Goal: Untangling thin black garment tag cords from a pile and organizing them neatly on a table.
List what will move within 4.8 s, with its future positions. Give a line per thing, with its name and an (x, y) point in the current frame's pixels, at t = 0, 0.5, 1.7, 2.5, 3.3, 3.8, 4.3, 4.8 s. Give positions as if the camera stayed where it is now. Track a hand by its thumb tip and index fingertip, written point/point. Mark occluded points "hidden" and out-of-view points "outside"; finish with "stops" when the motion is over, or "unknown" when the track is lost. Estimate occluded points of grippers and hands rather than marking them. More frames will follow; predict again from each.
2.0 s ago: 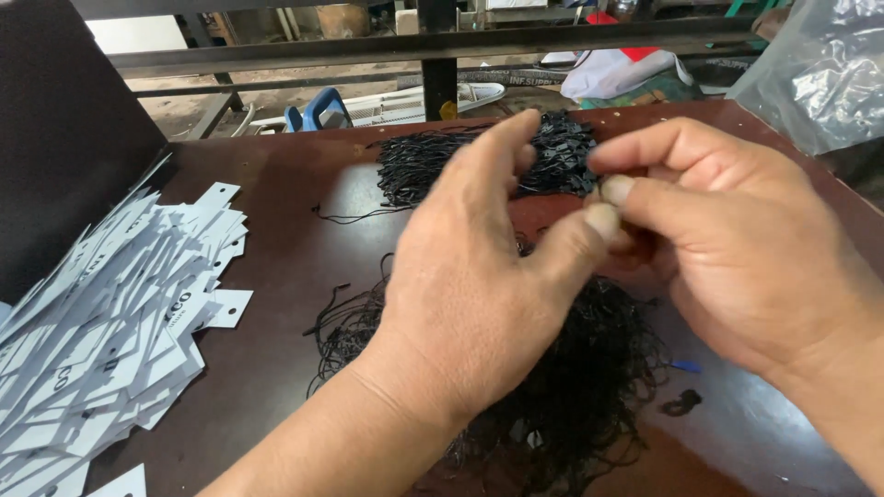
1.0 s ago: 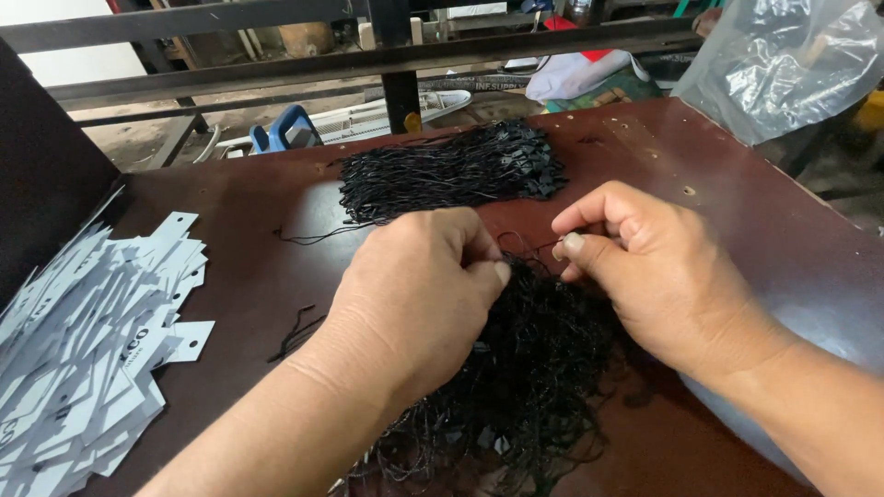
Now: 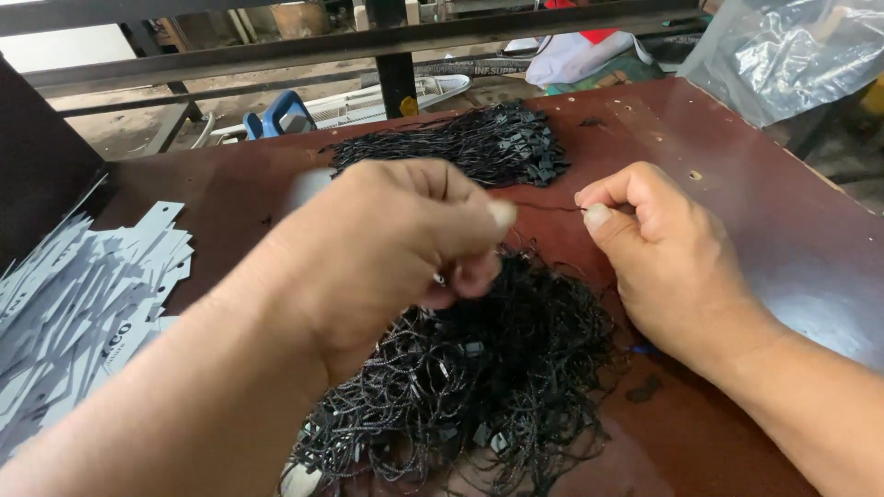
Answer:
thin black tag cord: (536, 207) (538, 234) (455, 148) (447, 141) hidden hidden hidden hidden
tangled pile of black cords: (459, 373) (454, 362) (463, 358) (463, 358) (463, 358) (470, 351) (463, 348) (459, 362)
left hand: (505, 210)/(482, 237) (461, 286)/(445, 306) (335, 160)/(338, 180) (347, 158)/(346, 165) (312, 157)/(334, 155) (389, 267)/(406, 235) (434, 259)/(420, 279) (417, 208)/(418, 189)
right hand: (601, 210)/(589, 211) (612, 207)/(598, 206) (576, 126)/(574, 135) (549, 112)/(545, 119) (577, 112)/(557, 102) (593, 267)/(574, 259) (601, 258)/(582, 255) (532, 223)/(510, 203)

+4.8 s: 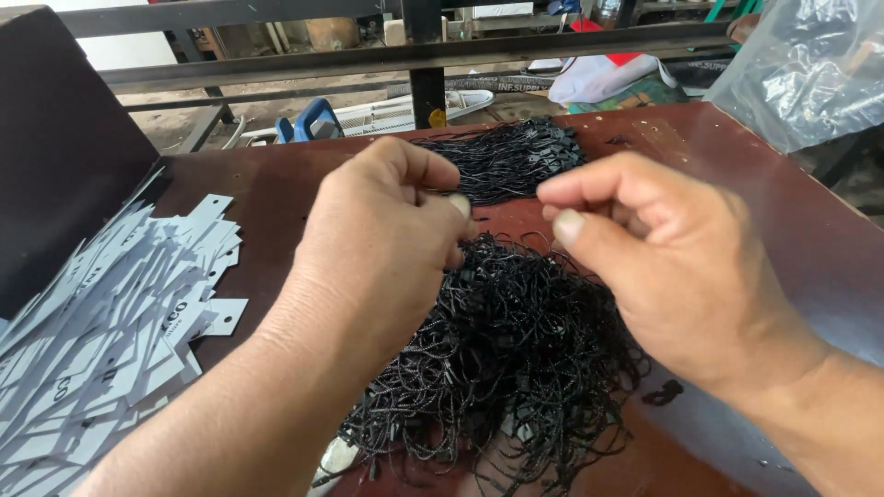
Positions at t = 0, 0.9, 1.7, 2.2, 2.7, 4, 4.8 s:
thin black tag cord: (472, 218) (552, 170) (584, 193) (595, 228) (502, 203) (480, 166) hidden
left hand: (462, 207)/(462, 191) (510, 219)/(516, 247) (497, 132)/(487, 165) (517, 220)/(516, 235) (379, 215)/(372, 238) (368, 176)/(385, 187) (405, 259)/(412, 257)
right hand: (565, 227)/(544, 208) (615, 103)/(611, 116) (645, 175)/(636, 171) (665, 192)/(652, 197) (635, 195)/(623, 201) (588, 154)/(576, 149) (624, 229)/(606, 229)

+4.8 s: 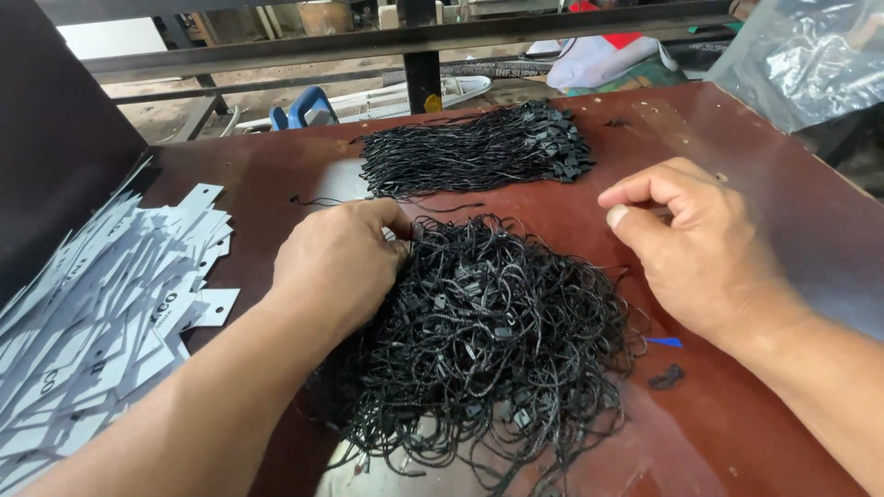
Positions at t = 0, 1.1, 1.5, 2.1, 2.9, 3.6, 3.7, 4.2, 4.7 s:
thin black tag cord: hidden (406, 203) (501, 212) (532, 200) (523, 194) (563, 209) (568, 230) (599, 198) (597, 175)
tangled pile of black cords: (472, 338) (472, 346) (479, 358) (480, 361) (469, 346) stops
left hand: (399, 246)/(407, 245) (385, 184)/(408, 178) (471, 204)/(509, 187) (505, 196)/(443, 106) (434, 208)/(430, 229) (471, 226)/(444, 256) (444, 239)/(427, 271) (582, 212)/(559, 139) (611, 187)/(595, 174)
right hand: (624, 212)/(606, 212) (617, 213)/(600, 208) (518, 230)/(491, 201) (553, 166)/(541, 158) (623, 159)/(598, 150) (665, 187)/(644, 184) (673, 188)/(651, 183) (645, 182)/(624, 166) (608, 151)/(574, 136)

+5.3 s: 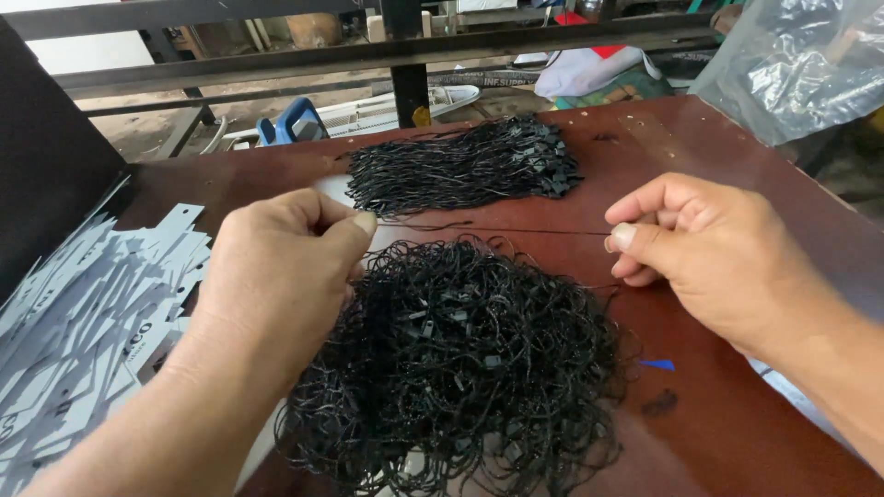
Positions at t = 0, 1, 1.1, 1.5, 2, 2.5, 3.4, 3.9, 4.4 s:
thin black tag cord: (490, 229) (465, 149) (464, 150) (461, 162) hidden hidden hidden hidden hidden
thin black tag cord: hidden hidden hidden hidden hidden (593, 311) (620, 297) (632, 292) (633, 279)
left hand: (367, 221)/(364, 260) (350, 168)/(361, 175) (353, 170)/(362, 179) (350, 179)/(364, 185) (392, 205)/(399, 213) (450, 286)/(443, 290) stops
right hand: (621, 231)/(614, 223) (572, 129)/(569, 130) (566, 131)/(564, 133) (560, 140)/(557, 139) (617, 253)/(597, 238) (616, 314)/(614, 318) (651, 293)/(637, 278) (667, 278)/(639, 266) (672, 274)/(681, 255)

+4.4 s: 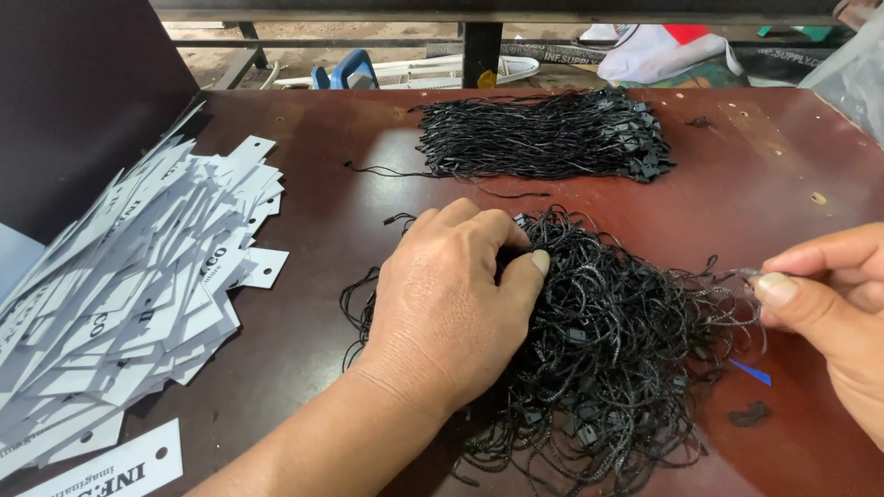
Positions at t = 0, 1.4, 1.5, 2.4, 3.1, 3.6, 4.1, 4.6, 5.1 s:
thin black tag cord: (718, 282) (695, 260) (690, 257) (654, 179) (684, 224) (613, 168) (569, 134) (554, 118) (545, 115)
left hand: (540, 257)/(517, 262) (560, 275)/(573, 230) (634, 270)/(613, 159) (585, 156)/(578, 125) (749, 239)/(703, 137) (502, 143)/(499, 175) (450, 135)/(441, 158) (434, 126)/(435, 138) (429, 119)/(433, 128)
right hand: (768, 282)/(783, 264) (779, 232)/(762, 200) (770, 234)/(757, 196) (761, 209)/(743, 218) (748, 194)/(741, 172) (739, 187)/(733, 184) (699, 132)/(695, 149) (672, 105)/(669, 113) (661, 107)/(655, 113)

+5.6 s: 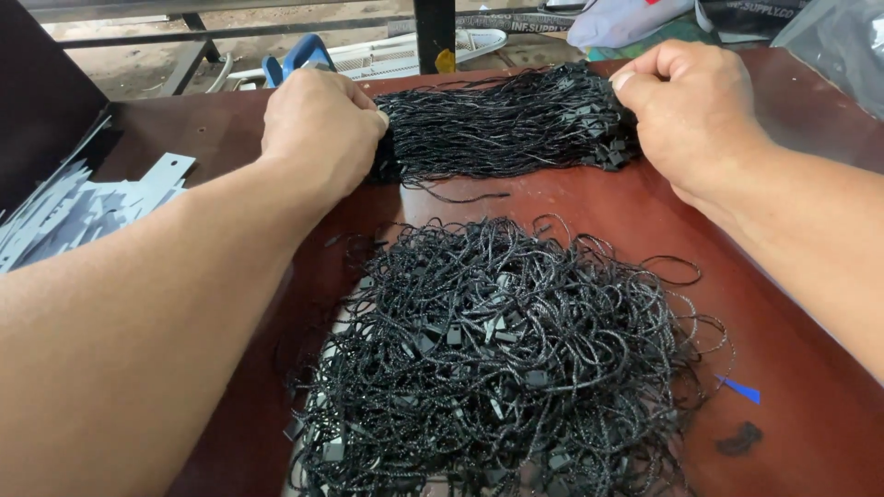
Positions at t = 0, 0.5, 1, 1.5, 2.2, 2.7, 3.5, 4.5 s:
thin black tag cord: hidden hidden (624, 250) (557, 239) (587, 216) (665, 206) (565, 234) (593, 240)
tangled pile of black cords: (497, 356) (497, 356) (488, 359) (488, 359) (490, 373) (493, 375) (481, 361) (484, 359)
left hand: (365, 122)/(378, 127) (482, 182)/(472, 188) (524, 289)/(507, 256) (519, 286)/(508, 283) (528, 259)/(487, 209) (543, 219)/(545, 232) (494, 236)/(487, 266) (521, 269)/(515, 265)
right hand: (629, 88)/(615, 93) (684, 205)/(662, 196) (654, 268)/(647, 281) (562, 223)/(531, 215) (620, 163)/(593, 164) (670, 128)/(652, 109) (608, 236)/(599, 243) (632, 223)/(642, 225)

